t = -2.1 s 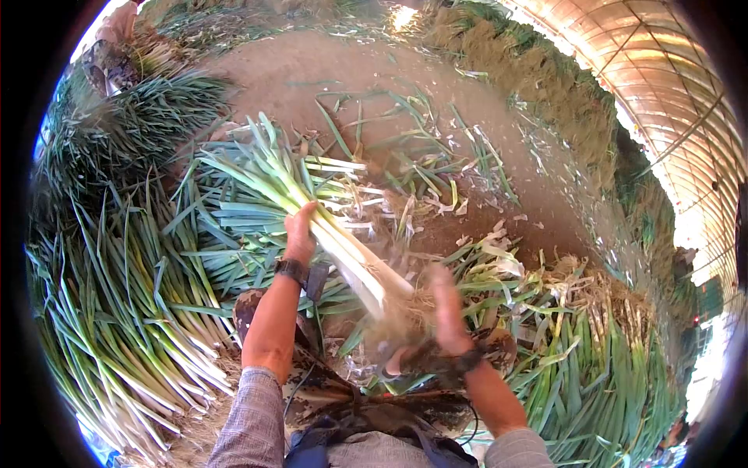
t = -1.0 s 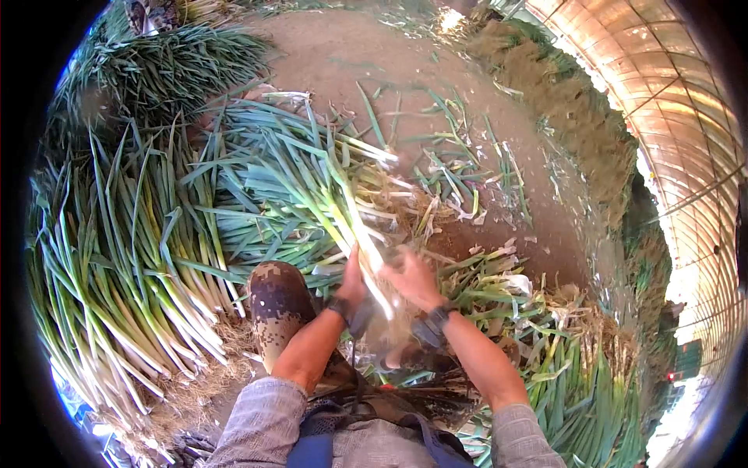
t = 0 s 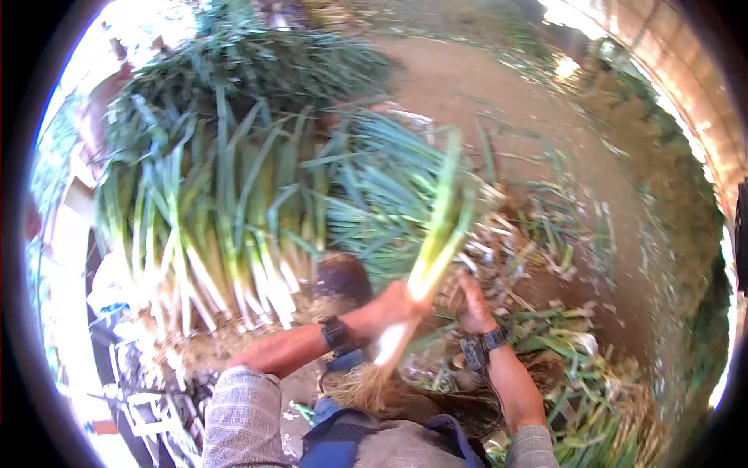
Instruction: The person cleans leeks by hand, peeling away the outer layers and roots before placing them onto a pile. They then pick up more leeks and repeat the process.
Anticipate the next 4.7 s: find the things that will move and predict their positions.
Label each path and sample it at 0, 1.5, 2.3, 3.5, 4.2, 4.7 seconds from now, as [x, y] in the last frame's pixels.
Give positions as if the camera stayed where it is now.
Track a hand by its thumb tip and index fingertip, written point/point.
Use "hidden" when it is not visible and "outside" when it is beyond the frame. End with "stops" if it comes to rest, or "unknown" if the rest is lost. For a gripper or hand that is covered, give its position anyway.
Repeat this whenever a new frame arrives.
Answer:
bunch of leeks: hidden [430, 226] [396, 205] [410, 207] [573, 180] [545, 153]
left hand: [430, 308]/[426, 307] [228, 222]/[222, 212] [478, 251]/[479, 255] [470, 276]/[468, 271] [475, 286]/[474, 284] [501, 247]/[501, 253]
right hand: [462, 267]/[443, 266] [473, 268]/[479, 255] [439, 238]/[438, 235] [452, 240]/[446, 228] [666, 172]/[663, 159] [575, 235]/[578, 231]

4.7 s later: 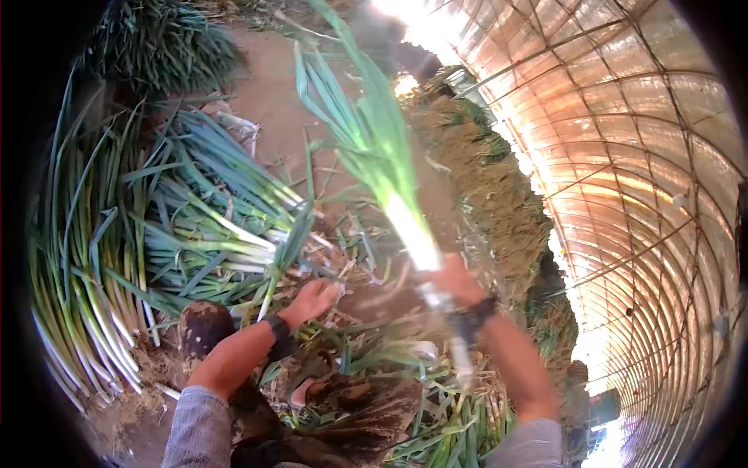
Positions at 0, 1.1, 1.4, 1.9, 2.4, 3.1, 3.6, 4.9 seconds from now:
bunch of leeks: [392, 193] [277, 283] [280, 287] [282, 271] [291, 285] [276, 299] [275, 266] [268, 258]
slender leek: [276, 275] [262, 275] [263, 278] [260, 271] [274, 276] hidden hidden hidden
left hand: [340, 285]/[337, 288] [274, 288]/[276, 291] [264, 286]/[266, 291] [263, 283]/[267, 286] [274, 304]/[283, 309] [297, 311]/[294, 319] [291, 266]/[289, 268] [285, 251]/[279, 258]
right hand: [419, 273]/[421, 268] [310, 357]/[307, 353] [343, 349]/[341, 337] [337, 347]/[333, 329] [322, 356]/[317, 347] [304, 375]/[305, 357] [369, 415]/[354, 396] [331, 348]/[340, 325]

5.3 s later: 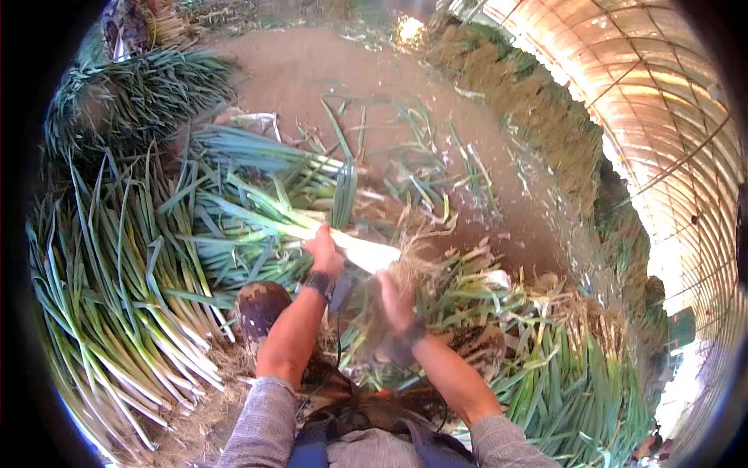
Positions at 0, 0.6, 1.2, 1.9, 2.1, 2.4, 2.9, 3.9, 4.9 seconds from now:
bunch of leeks: [313, 232] [319, 237] [336, 305] [323, 299] [294, 317] [290, 302] [257, 297] hidden hidden
thick leek with blue-green leaves: hidden hidden hidden hidden hidden hidden hidden [327, 261] [349, 221]
left hand: [324, 217]/[323, 224] [332, 260]/[328, 247] [339, 376]/[325, 353] [321, 373]/[304, 356] [306, 366]/[292, 349] [302, 361]/[289, 343] [279, 343]/[264, 320] unknown
right hand: [383, 268]/[381, 267] [434, 264]/[441, 246] [346, 298]/[328, 294] [324, 277]/[330, 267] [406, 225]/[402, 229] [465, 206]/[459, 202] [379, 286]/[380, 280] [393, 266]/[389, 255] [341, 230]/[335, 236]

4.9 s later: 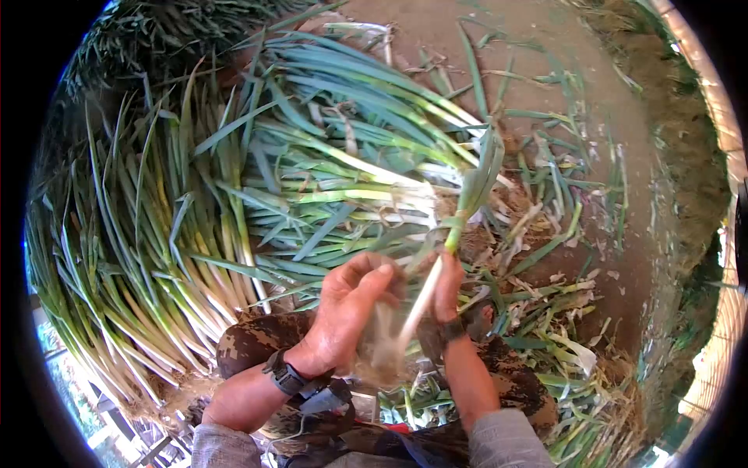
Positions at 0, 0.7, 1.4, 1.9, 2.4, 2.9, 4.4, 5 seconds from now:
thick leek with blue-green leaves: [456, 232] [371, 260] [405, 388] [265, 370] [239, 289] [226, 231] [277, 294] [299, 328]
leek with long white stem: hidden hidden hidden hidden hidden [345, 243] [363, 300] outside
left hand: [383, 265]/[394, 272] [373, 309]/[373, 287] [381, 423]/[410, 371] [178, 347]/[223, 322] [276, 287]/[294, 314] [246, 219]/[256, 233] [305, 294]/[315, 302] [333, 338]/[341, 349]
right hand: [439, 246]/[428, 253] [432, 325]/[446, 304] [462, 413]/[456, 403] [581, 417]/[626, 378] [371, 423]/[382, 416] [531, 429]/[524, 421] [468, 340]/[476, 339] [586, 466]/[571, 457]

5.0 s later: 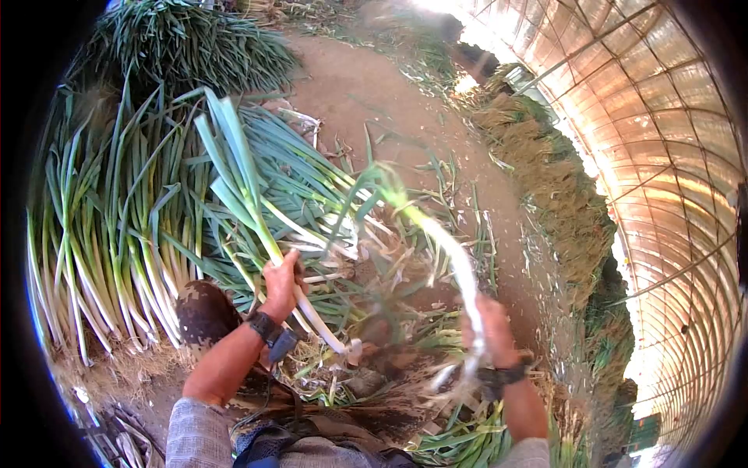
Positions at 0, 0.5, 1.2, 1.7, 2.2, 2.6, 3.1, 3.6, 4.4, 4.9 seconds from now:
thick leek with blue-green leaves: [271, 248] [317, 307] [327, 292] [245, 224] [230, 253] [235, 261] [263, 271] [202, 232] [229, 246] [222, 269]
leek with long white stem: [418, 219] [327, 311] [339, 286] [252, 191] [233, 240] [242, 253] hidden hidden hidden hidden
slender leek: hidden hidden [275, 264] [275, 264] [264, 253] [338, 245] [274, 255] [214, 217] [232, 234] [225, 258]
leek with wilted outer leaf: hidden hidden [244, 269] [244, 269] [244, 269] [244, 269] [244, 269] [244, 269] [265, 223] [251, 245]
left hand: [295, 247]/[297, 259] [334, 314]/[341, 317] [331, 327]/[329, 324] [272, 235]/[273, 237] [255, 262]/[254, 270] [261, 266]/[259, 273] [281, 272]/[283, 282] [225, 222]/[225, 227] [244, 242]/[246, 254] [239, 261]/[238, 268]
right hand: [475, 295]/[463, 299] [339, 356]/[339, 354] [353, 246]/[335, 247] [298, 226]/[295, 222] [287, 296]/[287, 298] [366, 310]/[365, 314] [309, 320]/[311, 305] [345, 333]/[338, 320] [326, 271]/[321, 279] [397, 309]/[397, 300]

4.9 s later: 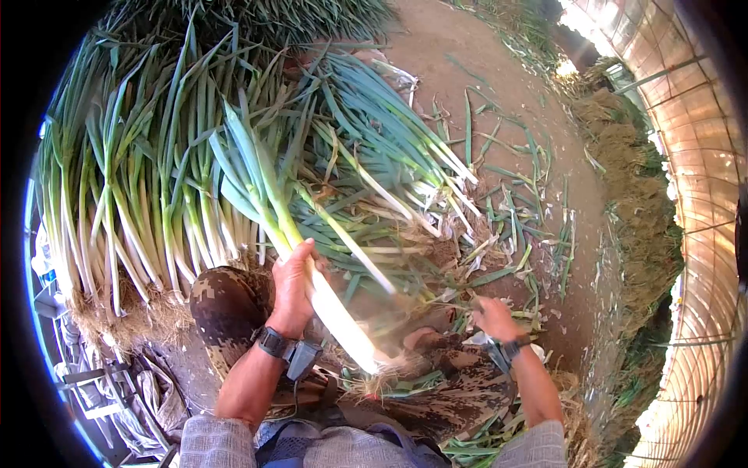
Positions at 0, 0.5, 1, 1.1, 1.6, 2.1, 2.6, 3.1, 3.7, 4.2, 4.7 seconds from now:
thick leek with blue-green leaves: [286, 243] [301, 238] [310, 240] [312, 241] [312, 324] [245, 244] [52, 192] hidden hidden hidden hidden
slender leek: [292, 234] [308, 228] [317, 229] hidden hidden hidden hidden hidden hidden hidden hidden
leek with wilted outer leaf: [327, 219] [321, 214] [388, 194] [442, 207] [499, 310] [392, 338] [392, 268] [349, 193] [375, 161] [329, 142] [365, 159]
left hand: [309, 237]/[307, 244] [331, 248]/[327, 254] [337, 244]/[334, 254] [341, 247]/[337, 255] [320, 362]/[317, 328] [201, 217]/[231, 183] [57, 225]/[43, 208] [343, 138]/[357, 156] [389, 152]/[393, 142] [299, 98]/[322, 96] [338, 111]/[372, 103]
right hand: [473, 310]/[476, 300] [355, 275]/[358, 266] [452, 258]/[453, 256] [521, 273]/[518, 258] [474, 288]/[469, 292] [394, 309]/[396, 310] [395, 304]/[399, 304] [383, 348]/[397, 321] [391, 178]/[397, 169] [495, 232]/[498, 231] [390, 194]/[401, 173]

